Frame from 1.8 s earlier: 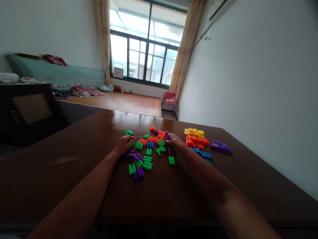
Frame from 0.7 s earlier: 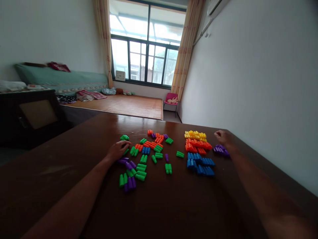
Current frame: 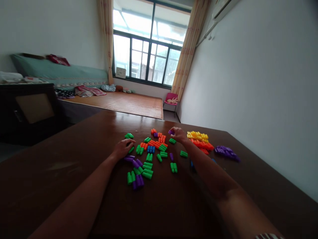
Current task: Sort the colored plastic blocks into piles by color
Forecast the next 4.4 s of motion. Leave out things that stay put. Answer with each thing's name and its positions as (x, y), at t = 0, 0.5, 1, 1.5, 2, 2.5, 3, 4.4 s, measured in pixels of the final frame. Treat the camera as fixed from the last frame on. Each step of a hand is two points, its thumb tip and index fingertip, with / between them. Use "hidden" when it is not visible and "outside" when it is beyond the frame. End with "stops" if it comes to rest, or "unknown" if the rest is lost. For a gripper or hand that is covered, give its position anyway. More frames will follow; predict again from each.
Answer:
purple block: (171, 132) (228, 148) hidden hidden hidden hidden hidden hidden
purple block: (156, 135) (156, 135) (156, 135) (157, 136) (184, 132) (238, 150) (235, 152) hidden
blue block: (151, 149) (151, 149) (151, 149) (151, 149) (151, 149) (151, 149) (151, 149) (191, 139)
right hand: (172, 135)/(171, 132) (227, 148)/(230, 148) (186, 133)/(185, 132) (156, 139)/(156, 133) (184, 133)/(185, 131) (239, 151)/(242, 153) (235, 148)/(236, 151) (194, 139)/(194, 137)

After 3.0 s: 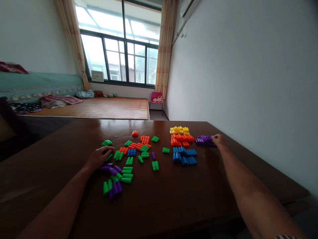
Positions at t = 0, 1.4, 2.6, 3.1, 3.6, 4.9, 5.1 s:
blue block: (132, 152) (171, 136) hidden hidden hidden hidden hidden
small purple block: (154, 155) (154, 155) (155, 157) (217, 135) (218, 143) hidden hidden
purple block: (116, 190) (116, 190) (116, 190) (116, 190) (116, 190) (118, 171) (115, 161)
left hand: (113, 150)/(114, 149) (114, 151)/(116, 150) (114, 151)/(115, 150) (114, 150)/(114, 149) (114, 150)/(113, 149) (121, 176)/(121, 167) (121, 165)/(122, 159)
right hand: (212, 136)/(213, 139) (173, 135)/(173, 133) (155, 157)/(152, 160) (215, 133)/(216, 134) (221, 142)/(221, 144) (219, 140)/(217, 136) (219, 140)/(217, 136)

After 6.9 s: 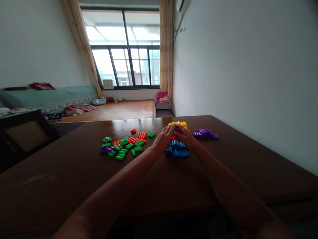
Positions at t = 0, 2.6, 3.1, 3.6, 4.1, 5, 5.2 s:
purple block: (108, 149) (110, 153) (111, 152) (112, 150) (114, 150) (130, 143) (177, 128)
left hand: (171, 137)/(178, 125) (114, 155)/(116, 152) (114, 149)/(115, 149) (114, 144)/(113, 146) (122, 146)/(123, 145) (120, 146)/(123, 148) (119, 146)/(119, 143)

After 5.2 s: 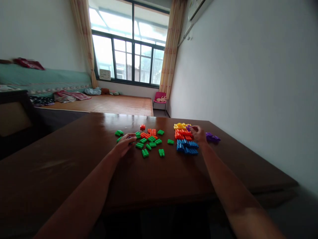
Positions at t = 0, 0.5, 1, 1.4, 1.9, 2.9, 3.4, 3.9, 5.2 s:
purple block: (189, 128) (209, 142) (209, 142) (209, 142) (209, 142) hidden hidden hidden hidden
purple block: hidden (136, 136) (161, 136) (214, 135) (216, 144) hidden hidden hidden hidden
green block: (161, 153) (161, 153) (161, 153) (161, 153) (161, 153) (161, 153) (161, 150) hidden (153, 144)
green block: (170, 141) (170, 141) (170, 141) (170, 141) (170, 141) (170, 141) hidden hidden (153, 137)
green block: (145, 153) (145, 153) (145, 153) (145, 153) (145, 153) (138, 146) (135, 145) (134, 145) hidden
left hand: (137, 138)/(136, 136) (141, 141)/(139, 134) (165, 141)/(166, 131) (144, 132)/(143, 127) (137, 134)/(137, 132) (143, 143)/(144, 140) (126, 134)/(126, 132) (133, 135)/(135, 133) (137, 142)/(139, 139)
right hand: (190, 128)/(191, 128) (212, 139)/(214, 142) (166, 137)/(163, 134) (211, 136)/(211, 134) (220, 145)/(220, 144) (220, 142)/(219, 137) (153, 150)/(160, 140) unknown

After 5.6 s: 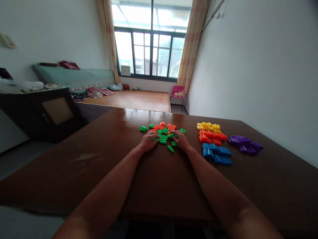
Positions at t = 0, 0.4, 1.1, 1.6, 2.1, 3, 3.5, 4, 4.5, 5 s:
green block: hidden (177, 134) (247, 153) (253, 158) (246, 157) (249, 159) stops
green block: (163, 141) (163, 141) (163, 141) (163, 141) (163, 141) (163, 141) (161, 142) (164, 141) (205, 133) (261, 159)
left hand: (158, 140)/(160, 138) (157, 139)/(159, 138) (157, 138)/(159, 138) (155, 137)/(157, 136) (154, 137)/(156, 136) (157, 143)/(160, 138) (159, 145)/(161, 137) (164, 145)/(166, 136) (158, 136)/(160, 136) (159, 137)/(159, 138)
right hand: (173, 137)/(170, 133) (174, 134)/(174, 132) (246, 147)/(248, 152) (255, 154)/(256, 155) (248, 160)/(250, 156) (167, 143)/(167, 139) (166, 143)/(166, 137) (165, 145)/(163, 137) (206, 138)/(205, 129) (265, 165)/(259, 154)

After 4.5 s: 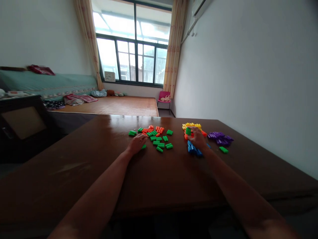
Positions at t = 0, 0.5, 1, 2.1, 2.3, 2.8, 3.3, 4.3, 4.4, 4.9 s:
green block: (170, 132) (170, 132) (170, 132) (168, 135) (169, 137) (170, 136) (241, 147) (236, 151) stops
green block: (188, 131) (232, 149) (230, 150) stops
right hand: (190, 136)/(188, 129) (236, 153)/(232, 146) (239, 151)/(235, 142) (170, 137)/(170, 134) (168, 140)/(171, 136) (170, 140)/(170, 135) (236, 145)/(242, 142) (233, 143)/(231, 138) (218, 140)/(215, 134) (162, 148)/(160, 143)

